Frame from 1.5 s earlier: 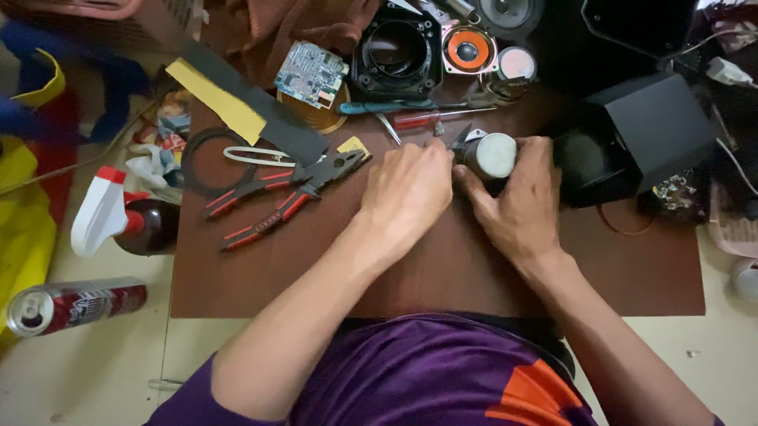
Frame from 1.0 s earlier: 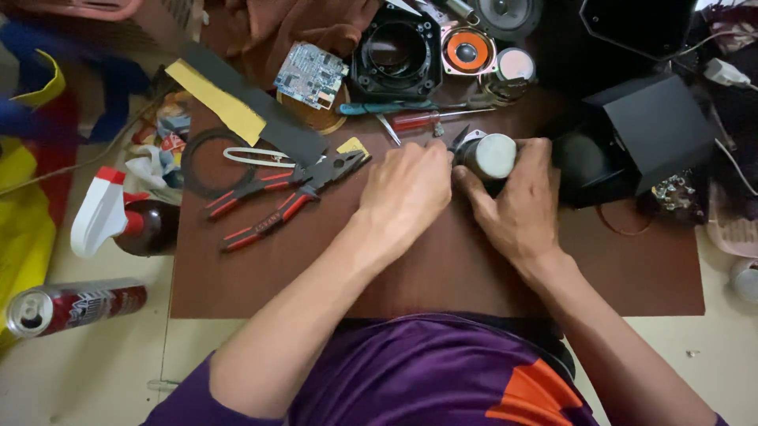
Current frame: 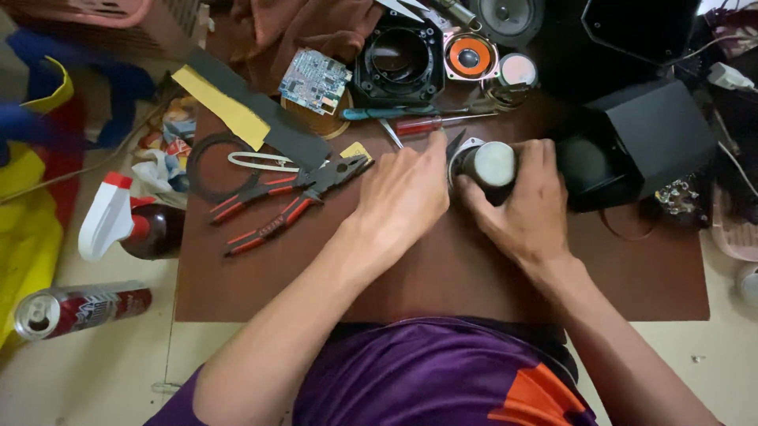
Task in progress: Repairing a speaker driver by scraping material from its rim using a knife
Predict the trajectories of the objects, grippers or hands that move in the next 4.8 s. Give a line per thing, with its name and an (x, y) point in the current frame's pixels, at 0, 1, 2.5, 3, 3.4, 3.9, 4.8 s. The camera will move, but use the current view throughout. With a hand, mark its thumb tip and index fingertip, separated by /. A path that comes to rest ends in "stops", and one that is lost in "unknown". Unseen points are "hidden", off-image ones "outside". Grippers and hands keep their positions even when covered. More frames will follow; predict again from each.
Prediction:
knife with wooden handle: (454, 143) (334, 228) (333, 220) (331, 218) (327, 217) (326, 210) (331, 221)
left hand: (429, 174)/(429, 146) (446, 164)/(441, 162) (449, 158)/(444, 163) (448, 161)/(442, 164) (447, 158)/(443, 163) (454, 155)/(447, 161) (449, 164)/(441, 160)
right hand: (464, 185)/(508, 152) (464, 183)/(499, 147) (465, 182)/(502, 146) (463, 185)/(501, 148) (464, 184)/(501, 147) (464, 183)/(504, 144) (473, 195)/(494, 145)

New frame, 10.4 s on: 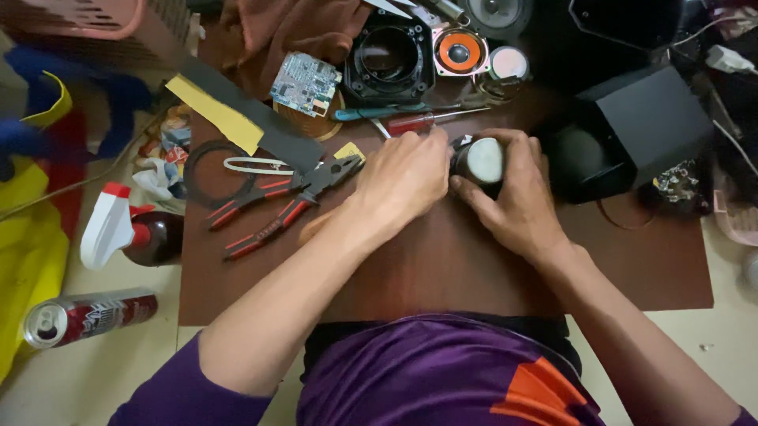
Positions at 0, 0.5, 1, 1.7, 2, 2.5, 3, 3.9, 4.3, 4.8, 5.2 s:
small speaker driver with silver magnet: (481, 161) (480, 160) (475, 161) (475, 161) (474, 160) (474, 161) (473, 161) (494, 147) (494, 145) (474, 148) (474, 148)
knife with wooden handle: (320, 222) (443, 150) (446, 145) (315, 240) (317, 238) (443, 145) (313, 243) (332, 214) (340, 221) (331, 217) (331, 216)
left hand: (442, 153)/(434, 157) (437, 166)/(426, 165) (433, 164)/(427, 164) (431, 163)/(430, 164) (431, 162)/(428, 159) (438, 153)/(427, 158) (436, 167)/(434, 161) (453, 138)/(447, 140) (453, 138)/(443, 135) (430, 149)/(427, 144) (426, 147)/(425, 145)
right hand: (456, 186)/(485, 140) (457, 186)/(486, 139) (455, 188)/(484, 134) (455, 188)/(484, 136) (453, 189)/(483, 136) (454, 188)/(483, 136) (452, 192)/(482, 138) (469, 175)/(514, 129) (469, 174)/(512, 122) (455, 173)/(479, 113) (455, 175)/(476, 115)

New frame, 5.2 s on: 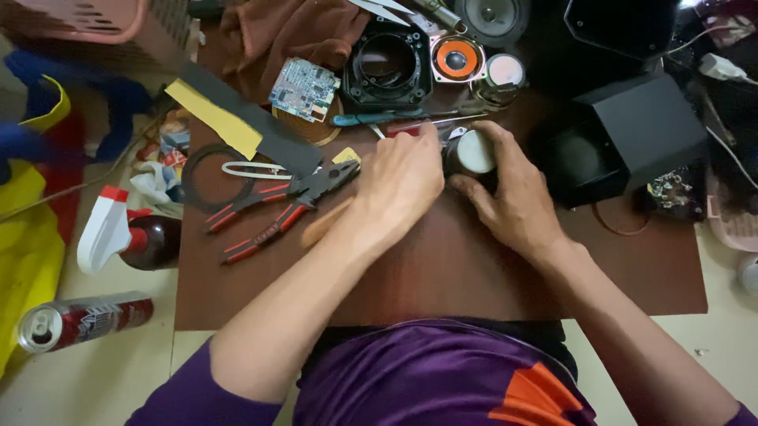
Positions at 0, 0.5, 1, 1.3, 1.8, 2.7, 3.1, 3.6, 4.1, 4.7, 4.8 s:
small speaker driver with silver magnet: (471, 154) (469, 156) (470, 154) (471, 157) (480, 157) (496, 166) (483, 165) stops
knife with wooden handle: (329, 220) (326, 221) (330, 217) (322, 210) (327, 230) (376, 228) (367, 213) (372, 200) (395, 217) (382, 200) (375, 190)
left hand: (424, 153)/(423, 151) (420, 158)/(420, 154) (424, 155)/(423, 147) (427, 156)/(426, 151) (435, 148)/(427, 149) (419, 170)/(426, 129) (451, 151)/(448, 128) (459, 151)/(455, 145) (470, 152)/(478, 150) (472, 149)/(476, 147) (464, 143)/(466, 143)
right hand: (452, 181)/(473, 121) (452, 183)/(473, 125) (453, 181)/(474, 123) (454, 180)/(475, 120) (456, 182)/(500, 139) (465, 183)/(519, 138) (448, 180)/(490, 121) stops

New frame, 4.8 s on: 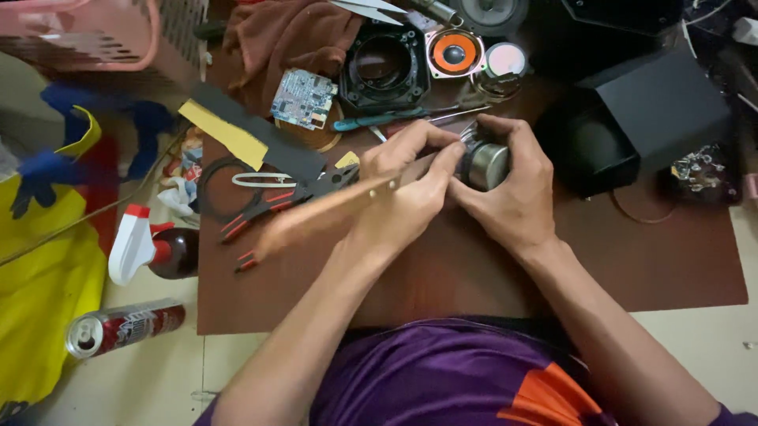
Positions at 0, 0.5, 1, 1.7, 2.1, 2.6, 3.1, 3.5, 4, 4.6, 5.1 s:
small speaker driver with silver magnet: (483, 162) (479, 162) (481, 161) (482, 161) (485, 163) (486, 162) (466, 153) (463, 165) (459, 174) (464, 172) (468, 169)
knife with wooden handle: (368, 194) (361, 145) (336, 142) (386, 222) (381, 212) (376, 205) (360, 185) (394, 240) (430, 136) (324, 251) (328, 259)
left hand: (454, 142)/(457, 141) (446, 142)/(450, 141) (444, 155)/(444, 134) (459, 151)/(461, 146) (464, 152)/(463, 151) (465, 155)/(464, 149) (427, 139)/(420, 127) (396, 168)/(417, 159) (423, 148)/(424, 141) (438, 162)/(431, 156) (436, 167)/(432, 164)
right hand: (449, 174)/(480, 118) (443, 182)/(478, 120) (439, 181)/(479, 114) (456, 172)/(484, 118) (458, 174)/(486, 116) (458, 173)/(486, 115) (437, 171)/(476, 128) (438, 197)/(476, 142) (440, 202)/(469, 149) (442, 201)/(469, 149) (446, 198)/(472, 145)

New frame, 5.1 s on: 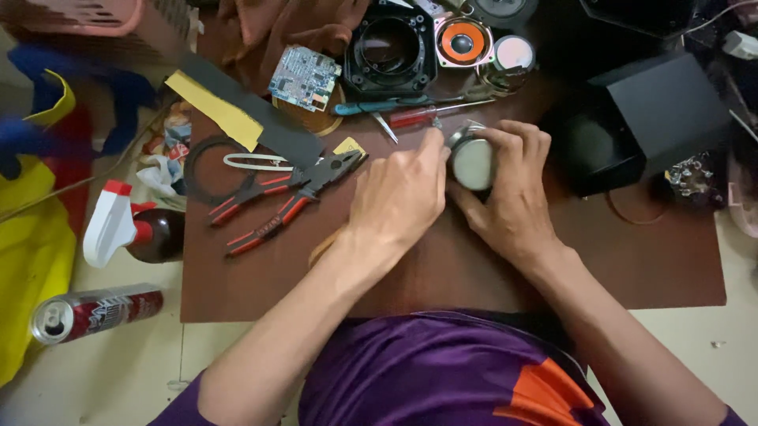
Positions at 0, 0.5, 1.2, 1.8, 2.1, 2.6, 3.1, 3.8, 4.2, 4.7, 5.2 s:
knife with wooden handle: (324, 246) (447, 126) (304, 198) (302, 202) (301, 199) (298, 190) (293, 197) (300, 201) (440, 122) (318, 244) (450, 133)
left hand: (442, 156)/(436, 153) (436, 150)/(427, 144) (431, 139)/(426, 144) (433, 144)/(428, 147) (432, 144)/(427, 146) (433, 143)/(429, 145) (432, 148)/(424, 149) (430, 143)/(431, 147) (425, 142)/(423, 143) (437, 152)/(432, 141) (441, 155)/(432, 154)

